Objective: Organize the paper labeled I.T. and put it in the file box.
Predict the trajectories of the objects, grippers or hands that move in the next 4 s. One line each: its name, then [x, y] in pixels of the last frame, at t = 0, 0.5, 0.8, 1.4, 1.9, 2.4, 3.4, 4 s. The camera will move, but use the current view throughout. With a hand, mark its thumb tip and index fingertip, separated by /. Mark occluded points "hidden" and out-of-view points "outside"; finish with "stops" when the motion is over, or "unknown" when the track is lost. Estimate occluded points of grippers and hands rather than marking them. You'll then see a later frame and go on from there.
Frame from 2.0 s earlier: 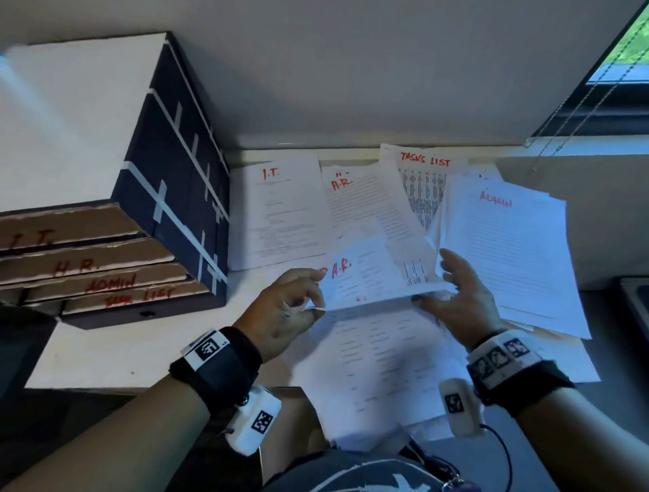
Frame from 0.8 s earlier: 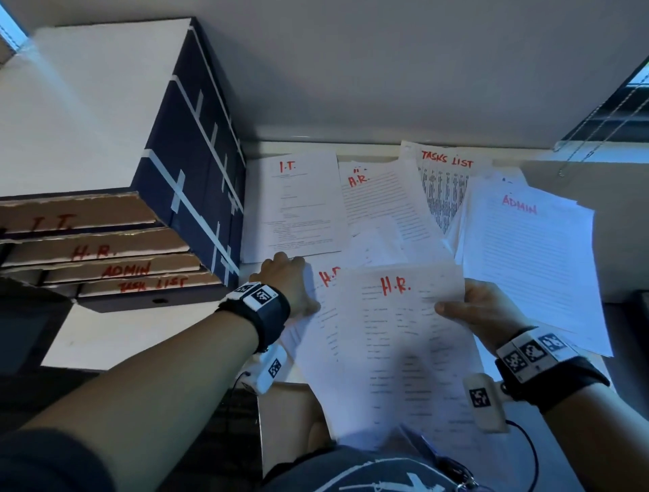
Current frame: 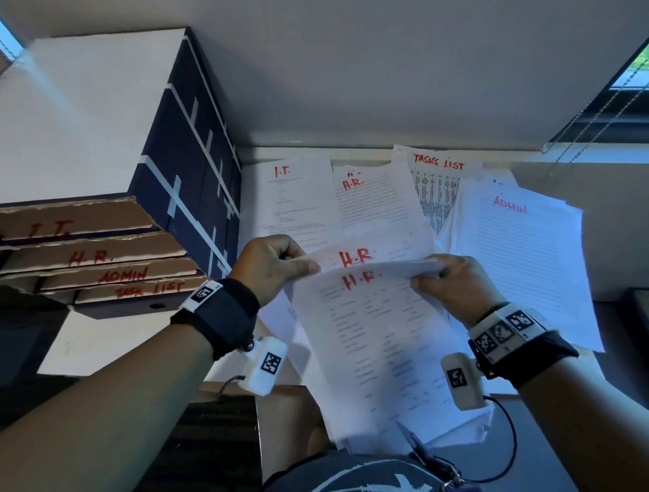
H.R. sheets with printed lists: [377, 345] [380, 348] [380, 345] [377, 352] [374, 348] [383, 327] [387, 349] [390, 348]
left hand: [317, 266]/[303, 268] [309, 265]/[313, 265] [293, 254]/[303, 253] [310, 287]/[310, 278] [320, 297]/[329, 299] [317, 302]/[315, 304] [323, 294]/[331, 290] [310, 270]/[314, 264]
right hand: [414, 280]/[411, 277] [418, 289]/[422, 287] [421, 287]/[419, 284] [414, 289]/[414, 286] [417, 286]/[421, 285] [431, 271]/[432, 264] [445, 295]/[452, 293] [445, 296]/[454, 297]

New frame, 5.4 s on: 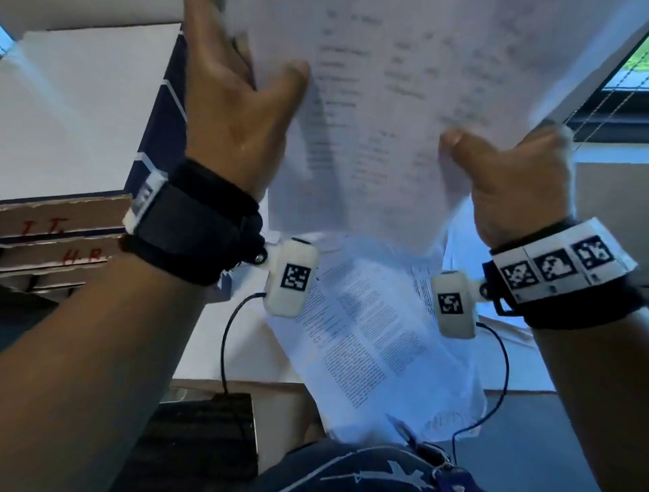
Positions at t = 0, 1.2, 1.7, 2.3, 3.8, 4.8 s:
H.R. sheets with printed lists: [396, 101] [377, 195] [374, 203] stops
H.R. sheets with two-column text: [365, 335] [365, 335] [365, 335] [351, 338] [392, 361] [365, 342]
left hand: [298, 76]/[260, 27] [316, 256]/[310, 256] [302, 311]/[274, 278] [269, 301]/[268, 295] [300, 305]/[279, 280] [282, 276]/[281, 267]
right hand: [444, 132]/[466, 135] [431, 237]/[427, 244] [397, 286]/[412, 275] [378, 323]/[394, 286] [413, 312]/[416, 304] [396, 288]/[401, 284]

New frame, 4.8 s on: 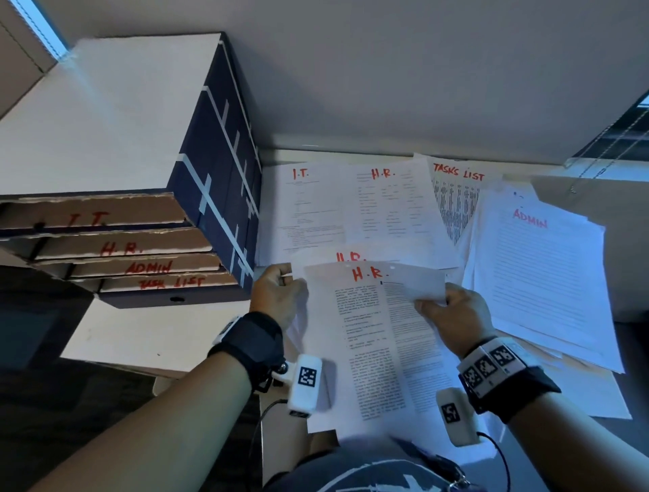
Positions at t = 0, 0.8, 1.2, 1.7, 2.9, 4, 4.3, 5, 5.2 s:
H.R. sheets with two-column text: [383, 350] [383, 353] [386, 353] [385, 356] [386, 330] [393, 196] [393, 213] [398, 218] [391, 220]
left hand: [302, 279]/[302, 270] [309, 307]/[306, 294] [310, 306]/[306, 280] [311, 311]/[319, 312] [325, 286]/[315, 298] [320, 193]/[306, 154] [326, 228]/[323, 198] [333, 244]/[337, 222] [329, 231]/[330, 222]
right hand: [415, 298]/[420, 294] [419, 303]/[422, 305] [425, 308]/[412, 297] [426, 308]/[421, 295] [449, 289]/[448, 280] [425, 222]/[445, 206] [415, 245]/[428, 223] [419, 261]/[424, 242] [435, 260]/[441, 239]

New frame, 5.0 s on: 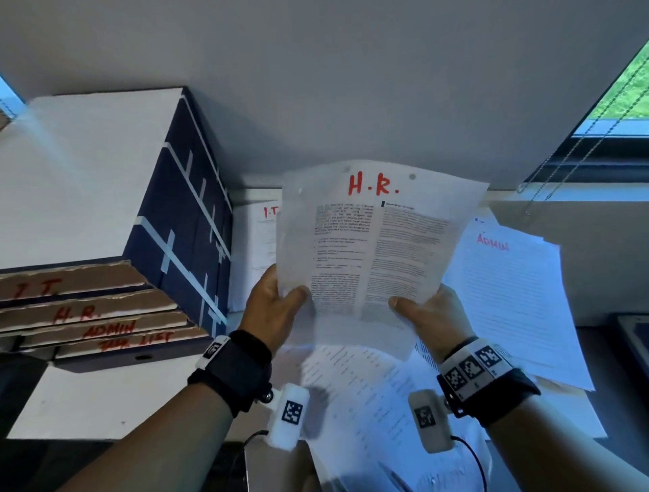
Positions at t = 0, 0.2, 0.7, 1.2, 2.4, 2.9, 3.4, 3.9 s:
H.R. sheets with two-column text: [367, 259] [359, 261] [382, 258] [356, 202] [368, 311] [435, 325] [368, 241] [362, 256]
left hand: [304, 288]/[308, 266] [300, 276]/[300, 267] [319, 213]/[324, 173] [299, 217]/[300, 197] [317, 283]/[311, 287] [340, 259]/[354, 226] [305, 382]/[283, 353] [299, 372]/[277, 326]
right hand: [391, 299]/[394, 280] [406, 297]/[409, 276] [423, 226]/[434, 236] [409, 249]/[410, 234] [515, 274]/[534, 245] [449, 268]/[459, 280] [397, 245]/[406, 248] [388, 362]/[405, 333]

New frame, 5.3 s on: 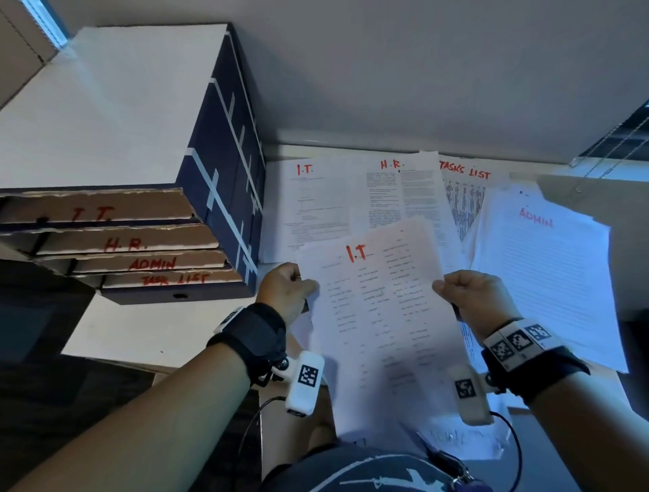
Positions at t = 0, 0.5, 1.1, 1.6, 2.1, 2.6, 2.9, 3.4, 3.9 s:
I.T. sheets with printed lists: [385, 330] [392, 342] [386, 347] [380, 354] [426, 394] [406, 378] [406, 379] [408, 364] [425, 361]
left hand: [320, 284]/[305, 289] [329, 289]/[328, 292] [326, 289]/[310, 278] [310, 277]/[307, 283] [339, 294]/[320, 260] [327, 280]/[322, 257] [318, 269]/[321, 258] [328, 282]/[332, 296] [339, 287]/[334, 254]
right hand: [434, 284]/[442, 298] [431, 294]/[442, 275] [420, 287]/[421, 277] [426, 299]/[429, 289] [457, 330]/[460, 331] [431, 337]/[428, 331] [427, 332]/[426, 327] [448, 322]/[451, 314] [458, 309]/[461, 324]

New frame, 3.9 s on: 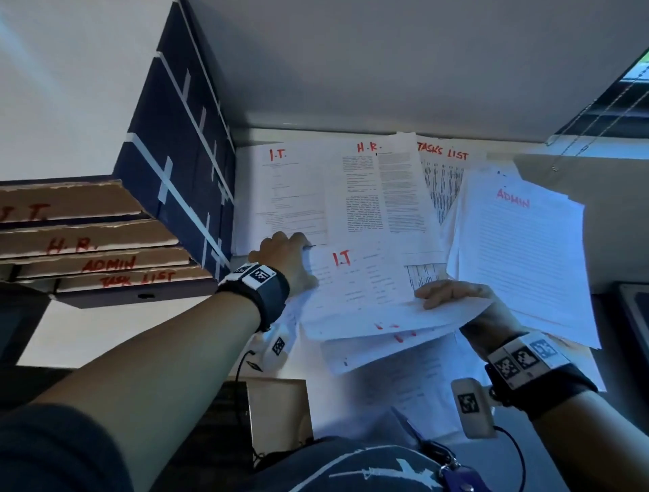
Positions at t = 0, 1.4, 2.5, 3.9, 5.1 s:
I.T. sheets with printed lists: [401, 355] [377, 321] [351, 252] [276, 180] [276, 180]
single I.T. sheet with printed lists: hidden hidden [373, 375] [360, 312] [355, 297]
left hand: [316, 278]/[310, 244] [292, 268]/[278, 274] [298, 251]/[288, 265] [312, 256]/[297, 247] [311, 268]/[314, 251]
right hand: [435, 297]/[439, 312] [431, 277]/[433, 270] [413, 276]/[411, 278] [410, 276]/[412, 275] [381, 268]/[384, 254]

